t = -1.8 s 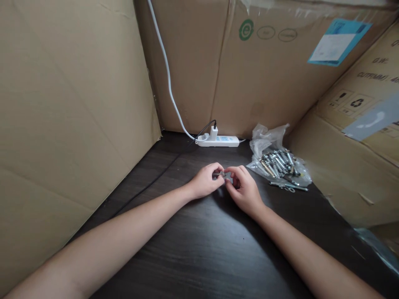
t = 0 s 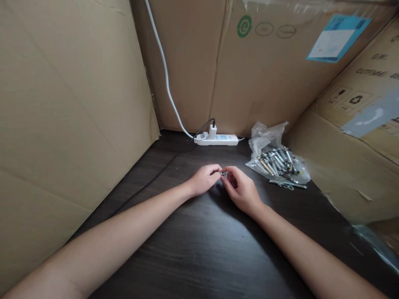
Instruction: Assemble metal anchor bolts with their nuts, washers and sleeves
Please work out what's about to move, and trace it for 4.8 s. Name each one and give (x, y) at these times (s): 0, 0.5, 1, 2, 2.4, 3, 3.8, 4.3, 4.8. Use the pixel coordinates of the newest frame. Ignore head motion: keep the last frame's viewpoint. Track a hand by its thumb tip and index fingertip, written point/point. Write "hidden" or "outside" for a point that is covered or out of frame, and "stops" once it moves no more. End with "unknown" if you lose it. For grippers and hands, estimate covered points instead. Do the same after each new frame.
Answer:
metal anchor bolt with nut: (223, 174) (223, 174) (224, 172) (228, 170) (232, 172) (245, 158) (286, 156) hidden hidden
left hand: (221, 174)/(221, 179) (221, 174)/(222, 180) (224, 174)/(223, 177) (222, 168)/(219, 177) (226, 175)/(222, 182) (227, 177)/(227, 184) (224, 180)/(222, 188) stops
right hand: (223, 178)/(222, 173) (224, 177)/(224, 176) (227, 173)/(227, 174) (239, 165)/(240, 178) (240, 165)/(241, 177) (245, 164)/(246, 168) (281, 157)/(279, 155) (283, 158)/(283, 160) (294, 179)/(288, 178)

